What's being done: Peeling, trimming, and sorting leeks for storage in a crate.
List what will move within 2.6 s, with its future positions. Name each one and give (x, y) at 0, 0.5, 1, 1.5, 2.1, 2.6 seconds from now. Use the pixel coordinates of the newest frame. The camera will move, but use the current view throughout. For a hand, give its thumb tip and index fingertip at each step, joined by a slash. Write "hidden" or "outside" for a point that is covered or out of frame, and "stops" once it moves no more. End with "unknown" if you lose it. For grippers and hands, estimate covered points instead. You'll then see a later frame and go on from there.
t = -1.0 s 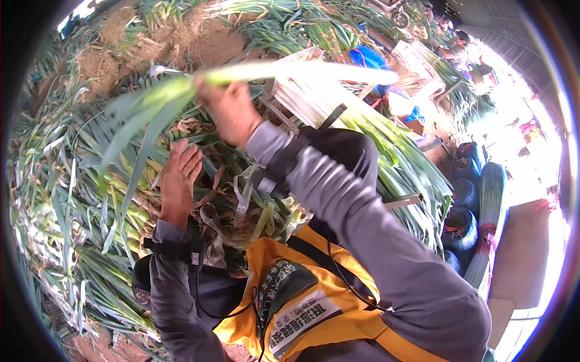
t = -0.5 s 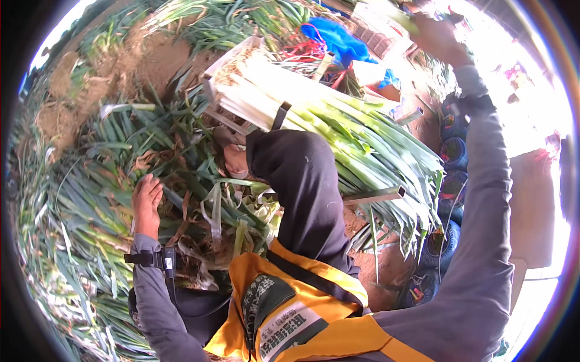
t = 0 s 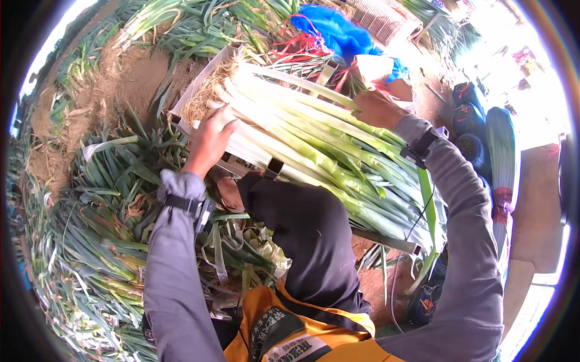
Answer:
peeled leek with white stalk and green leaves: (333, 96) (317, 101) (317, 101) (317, 95) (336, 111) (336, 111)
left hand: (235, 122)/(228, 106) (258, 101)/(257, 77) (259, 96)/(257, 72) (249, 96)/(246, 75) (243, 103)/(249, 83) (250, 98)/(252, 85)
right hand: (358, 119)/(363, 111) (345, 123)/(347, 107) (341, 119)/(341, 104) (349, 117)/(347, 103) (337, 142)/(340, 133) (353, 159)/(359, 144)

